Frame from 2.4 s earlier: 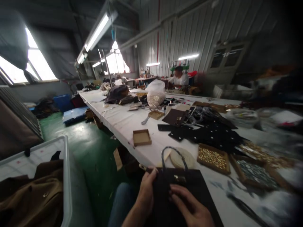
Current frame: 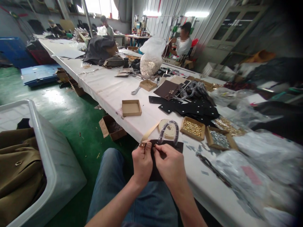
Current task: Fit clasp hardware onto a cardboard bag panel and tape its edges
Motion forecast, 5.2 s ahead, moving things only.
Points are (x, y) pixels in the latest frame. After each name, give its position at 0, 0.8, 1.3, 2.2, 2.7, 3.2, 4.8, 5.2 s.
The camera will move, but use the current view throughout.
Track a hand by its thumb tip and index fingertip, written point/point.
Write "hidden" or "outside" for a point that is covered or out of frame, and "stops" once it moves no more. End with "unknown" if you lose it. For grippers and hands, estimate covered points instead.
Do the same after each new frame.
dark brown bag panel with handle and cardboard backing: (158, 161) (158, 160) (161, 166) (157, 166) (165, 178) (180, 193) (173, 170) (161, 166)
small gold clasp fitting: (155, 145) (145, 144) hidden hidden (149, 171) hidden (152, 163) (144, 159)
left hand: (149, 143)/(154, 145) (139, 139)/(142, 142) (149, 150)/(147, 146) (146, 152)/(144, 147) unknown
right hand: (157, 148)/(153, 150) (166, 152)/(186, 140) (173, 147)/(176, 137) (173, 146)/(171, 145) (176, 154)/(174, 155) (182, 164)/(185, 168) unknown

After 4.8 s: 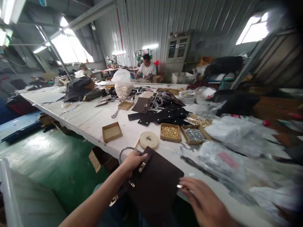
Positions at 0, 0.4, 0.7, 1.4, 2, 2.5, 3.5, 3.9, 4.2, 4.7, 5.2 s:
dark brown bag panel with handle and cardboard backing: (154, 184) (142, 184) (144, 187) (145, 186) (145, 185) (145, 182) (144, 182) (143, 184) (143, 181) (145, 185) (145, 186)
small gold clasp fitting: (132, 184) (124, 183) (125, 182) (125, 180) (125, 178) (125, 176) hidden hidden hidden hidden hidden
small gold clasp fitting: hidden (147, 161) (149, 155) (149, 158) (150, 158) (152, 157) (151, 158) (148, 159) (152, 159) (154, 164) hidden
left hand: (151, 153)/(145, 163) (146, 157)/(141, 163) (147, 160)/(143, 163) (145, 162)/(143, 162) (145, 161)/(143, 161) (145, 160)/(144, 160) (146, 159)/(146, 159) (145, 160)/(145, 161) (146, 160)/(147, 160) (150, 165)/(150, 165) (150, 166)/(150, 165)

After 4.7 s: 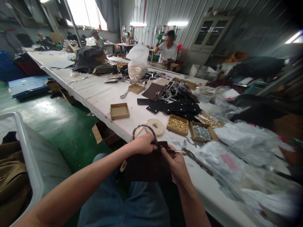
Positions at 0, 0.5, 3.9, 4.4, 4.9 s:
dark brown bag panel with handle and cardboard backing: (148, 163) (147, 163) hidden hidden (152, 181)

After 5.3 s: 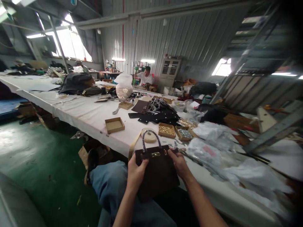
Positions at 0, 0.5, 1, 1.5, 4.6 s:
dark brown bag panel with handle and cardboard backing: (157, 172) (154, 169) (148, 166) (148, 167) (149, 155)
small gold clasp fitting: (142, 157) (140, 155) (133, 154) (133, 159) hidden
small gold clasp fitting: (166, 152) (161, 150) (156, 145) (154, 146) hidden
left hand: (148, 157)/(146, 154) (146, 156)/(145, 151) (138, 155)/(137, 150) (136, 158)/(135, 155) (132, 143)/(133, 142)
right hand: (167, 151)/(163, 150) (162, 151)/(162, 149) (157, 145)/(158, 143) (153, 152)/(157, 141) unknown

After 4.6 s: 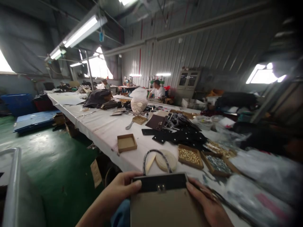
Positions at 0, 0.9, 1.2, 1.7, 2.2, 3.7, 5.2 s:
dark brown bag panel with handle and cardboard backing: (166, 208) (168, 207) (161, 172) (159, 172) (158, 175) hidden (158, 177)
left hand: (142, 184)/(143, 177) (149, 175)/(145, 180) (147, 156)/(144, 158) (146, 156)/(142, 151) (161, 160)/(161, 156) unknown

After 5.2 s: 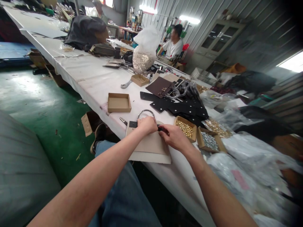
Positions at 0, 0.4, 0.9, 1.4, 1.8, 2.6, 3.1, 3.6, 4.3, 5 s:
left hand: (156, 128)/(155, 127) (156, 128)/(156, 127) (156, 128)/(156, 127) (156, 128)/(155, 127) (156, 129)/(156, 128) (158, 129)/(156, 128) (160, 131)/(155, 128) (160, 130)/(155, 128) (159, 131)/(154, 119) (157, 131)/(153, 119)

